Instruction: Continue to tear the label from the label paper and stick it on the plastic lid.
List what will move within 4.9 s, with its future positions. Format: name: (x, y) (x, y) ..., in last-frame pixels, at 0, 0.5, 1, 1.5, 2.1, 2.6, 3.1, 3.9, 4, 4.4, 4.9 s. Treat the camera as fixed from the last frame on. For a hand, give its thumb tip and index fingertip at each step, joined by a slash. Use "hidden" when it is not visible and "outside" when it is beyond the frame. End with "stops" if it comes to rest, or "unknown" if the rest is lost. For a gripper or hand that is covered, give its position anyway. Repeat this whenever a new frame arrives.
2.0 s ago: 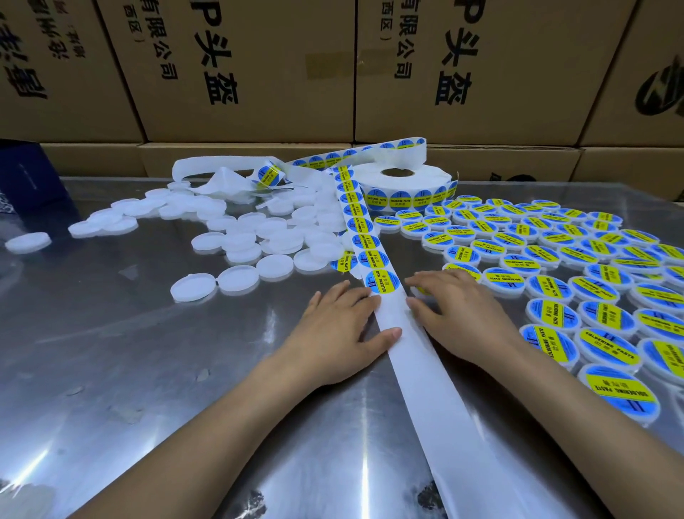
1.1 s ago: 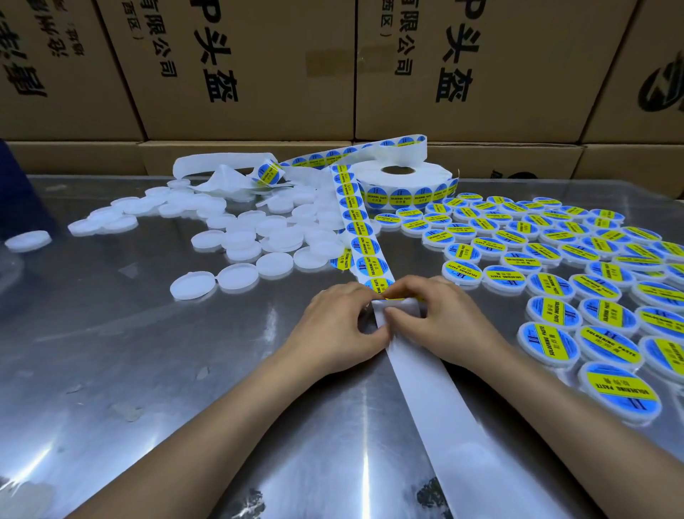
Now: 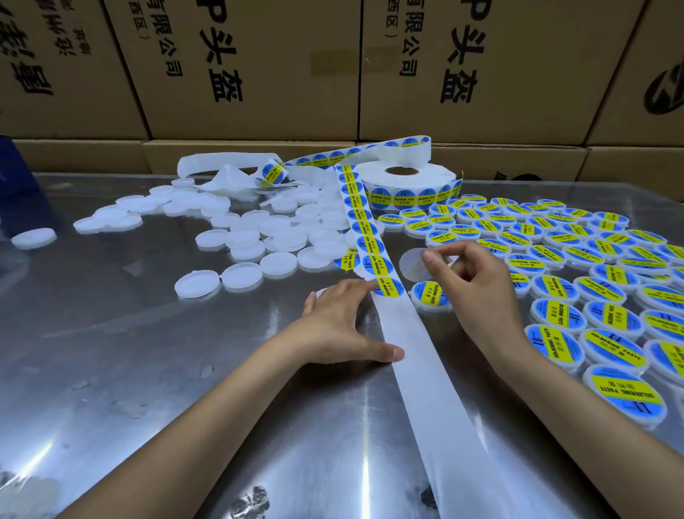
white plastic lid: (321, 292) (339, 300) (345, 296) (363, 284) (374, 288) (380, 284) (384, 280) (405, 295) (405, 294) (385, 279) (443, 285)
round blue and yellow label: (417, 264) (393, 278) (372, 287) (388, 273) (382, 283) (383, 282) (384, 279) (405, 295) (405, 294) (385, 278) (443, 284)
left hand: (400, 348)/(382, 277) (368, 313)/(327, 284) (374, 308)/(353, 279) (386, 304)/(370, 254) (402, 307)/(377, 255) (413, 304)/(383, 258) (413, 299)/(380, 255) (431, 317)/(411, 267) (432, 318)/(410, 265) (414, 309)/(387, 253) (312, 283)/(280, 278)
right hand: (425, 252)/(428, 259) (396, 277)/(404, 270) (384, 288)/(384, 278) (401, 268)/(403, 265) (398, 274)/(386, 285) (394, 273)/(391, 279) (390, 273)/(411, 214) (396, 254)/(374, 301) (406, 251)/(376, 300) (399, 256)/(386, 304) (454, 254)/(465, 305)

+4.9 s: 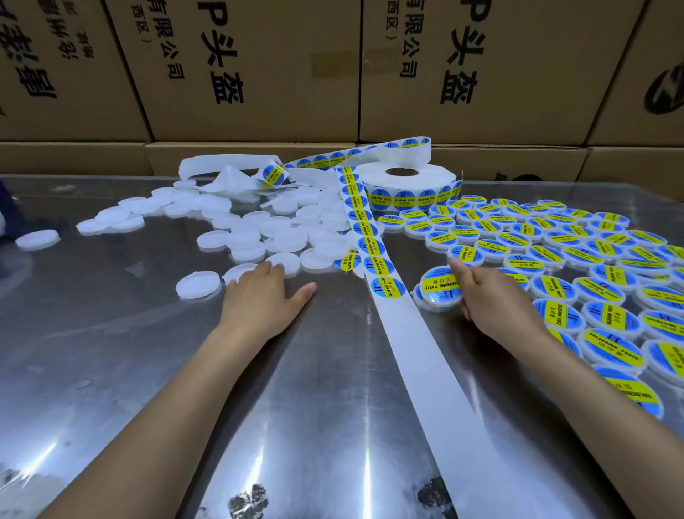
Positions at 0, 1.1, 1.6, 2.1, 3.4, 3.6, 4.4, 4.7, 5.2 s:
label backing strip: (401, 321) (401, 321) (404, 341) (400, 337) (404, 329) stops
white plastic lid: (441, 286) hidden (467, 276) stops
white plastic lid: (283, 263) (362, 313) (366, 314) (366, 314) (347, 315) (346, 316) (373, 283) (378, 283) (382, 283)
white plastic lid: (240, 274) (257, 282) stops
round blue and yellow label: (441, 285) hidden (467, 274) stops
round blue and yellow label: (388, 287) (388, 287) (389, 299) (395, 299) (398, 263) (400, 275) (386, 279) stops
round blue and yellow label: (378, 265) (378, 265) (378, 274) (381, 280) (391, 287) stops
left hand: (312, 284)/(280, 279) (371, 297)/(355, 293) (401, 321)/(388, 274) (399, 322)/(389, 292) (377, 332)/(344, 292) (368, 333)/(326, 307) (386, 304)/(370, 260) (394, 308)/(375, 261) (403, 307)/(378, 261)
right hand: (453, 255)/(463, 306) (415, 286)/(417, 259) (392, 307)/(387, 269) (390, 304)/(389, 291) (412, 265)/(412, 264) (413, 264)/(413, 266) (397, 275)/(396, 281) stops

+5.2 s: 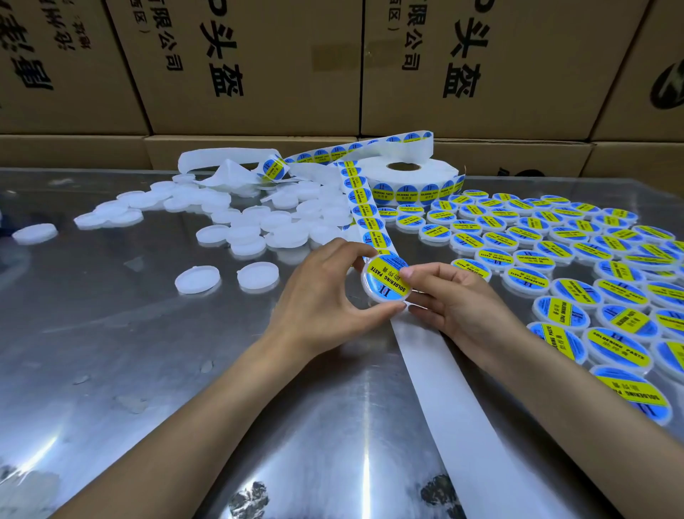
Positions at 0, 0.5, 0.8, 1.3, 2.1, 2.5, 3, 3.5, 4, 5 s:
white plastic lid: (385, 278) (387, 276) (403, 279) (413, 287) (434, 274) (429, 276) (466, 260) (478, 263) stops
white plastic lid: (338, 250) (338, 250) (338, 250) (338, 250) (338, 250) (343, 276) (353, 296) (359, 291) (365, 286) hidden
round blue and yellow label: (388, 276) (387, 275) (404, 277) (413, 287) (435, 273) (429, 274) (466, 258) (478, 262) stops
round blue and yellow label: (393, 282) (393, 282) (393, 282) (393, 282) (393, 282) (393, 282) (393, 282) (393, 282) (399, 298) (400, 300)
round blue and yellow label: hidden hidden hidden hidden (384, 259) (384, 259) (384, 259) (384, 259) (388, 276) hidden
labelled plastic lid: (436, 293) (436, 293) (436, 293) (436, 293) (436, 293) (436, 293) (449, 281) (459, 278) stops
left hand: (406, 302)/(380, 256) (407, 299)/(379, 257) (413, 306)/(390, 257) (437, 315)/(404, 262) (365, 293)/(338, 257) (362, 287)/(343, 289) (371, 301)/(335, 312) (363, 279)/(351, 290) (354, 264)/(348, 283) (393, 298)/(396, 292)
right hand: (399, 271)/(401, 276) (397, 271)/(410, 239) (371, 293)/(370, 278) (407, 243)/(392, 288) (433, 269)/(435, 256) (437, 274)/(430, 261) (438, 280)/(455, 260) (406, 295)/(394, 272) (399, 310)/(394, 275) (398, 306)/(385, 275)

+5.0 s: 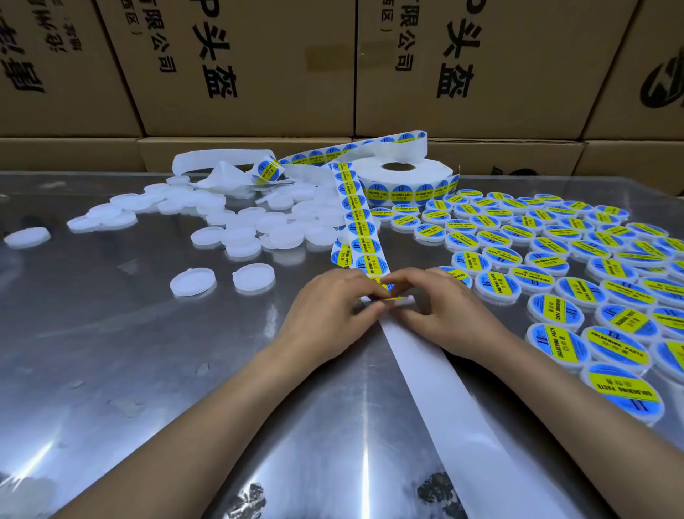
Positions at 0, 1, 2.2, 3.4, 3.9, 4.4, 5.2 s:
white plastic lid: hidden (346, 291) (389, 283) (394, 272) (410, 276) (405, 276) (427, 269)
round blue and yellow label: (395, 300) (416, 310) (394, 280) (395, 270) (410, 275) (405, 274) (427, 268)
left hand: (388, 298)/(392, 292) (399, 297)/(387, 257) (408, 315)/(390, 228) (419, 298)/(379, 212) (424, 300)/(397, 212) (414, 294)/(410, 266) (387, 313)/(391, 303)
right hand: (394, 306)/(380, 275) (381, 295)/(393, 314) (407, 269)/(395, 271) (404, 250)/(399, 230) (398, 243)/(372, 271) (413, 245)/(380, 273) (436, 274)/(443, 250)

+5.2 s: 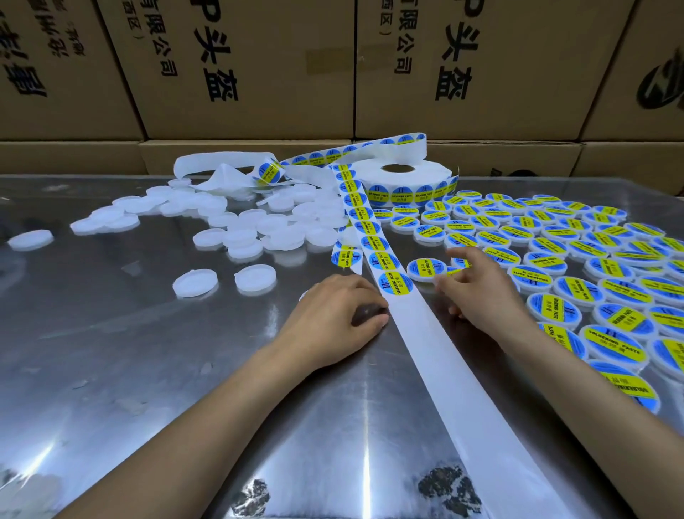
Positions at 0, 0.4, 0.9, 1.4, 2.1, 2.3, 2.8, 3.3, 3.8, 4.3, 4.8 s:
label backing strip: (411, 319) (411, 319) (411, 319) (417, 345) (402, 333) (403, 321) stops
white plastic lid: (426, 269) (429, 255) stops
white plastic lid: (305, 295) (305, 295) (305, 295) (305, 295) (305, 295) (305, 295) (305, 295) (344, 284) (357, 275) (372, 286) (378, 288)
round blue and yellow label: (426, 268) (429, 253) stops
round blue and yellow label: (394, 282) (394, 282) (394, 282) (398, 313) (392, 304) (399, 287) (407, 260) (398, 273) (398, 269) (387, 282) (383, 287)
left hand: (387, 313)/(392, 302) (362, 298)/(347, 270) (375, 308)/(371, 276) (410, 332)/(396, 294) (399, 317)/(395, 298) (404, 329)/(387, 267) (380, 305)/(355, 253) (353, 277)/(339, 291) (349, 247)/(356, 273) (359, 252)/(379, 273) (365, 253)/(386, 275)
right hand: (436, 273)/(443, 251) (418, 285)/(414, 261) (405, 293)/(391, 269) (415, 295)/(390, 282) (391, 296)/(392, 306) (407, 271)/(405, 284) (419, 246)/(422, 253) (409, 262)/(410, 261) (411, 261)/(410, 268) (399, 272)/(393, 279) (393, 276)/(390, 282)

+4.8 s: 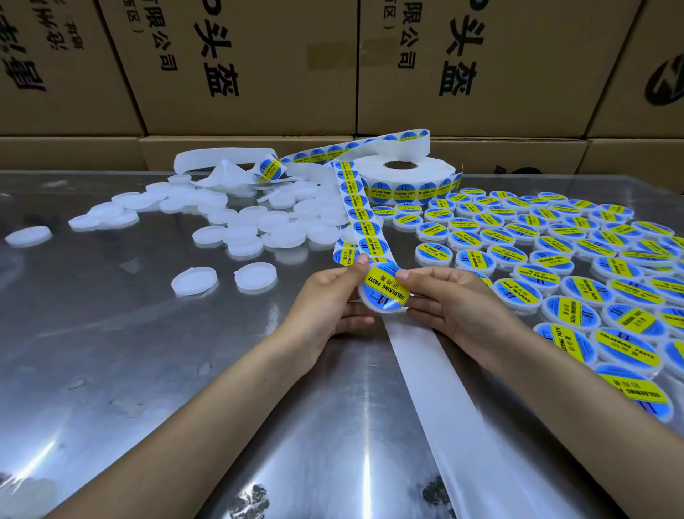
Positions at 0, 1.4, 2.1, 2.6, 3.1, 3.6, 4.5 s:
white plastic lid: (383, 289) (409, 290) (426, 291) (396, 288) (425, 302) (445, 273) (452, 272)
white plastic lid: (255, 277) (255, 277) (255, 277) (255, 277) (254, 272) (310, 276) hidden
round blue and yellow label: (386, 287) (409, 289) (428, 291) (396, 287) (425, 300) (445, 271) (452, 270)
left hand: (368, 252)/(390, 274) (389, 253)/(415, 283) (425, 315)/(437, 285) (370, 270)/(386, 280) (310, 280)/(270, 257) (313, 272)/(306, 279) (380, 297)/(376, 270)
right hand: (397, 275)/(393, 282) (378, 276)/(396, 287) (435, 232)/(442, 301) (401, 263)/(392, 275) (432, 261)/(433, 258) (418, 288)/(435, 270) (384, 305)/(391, 271)

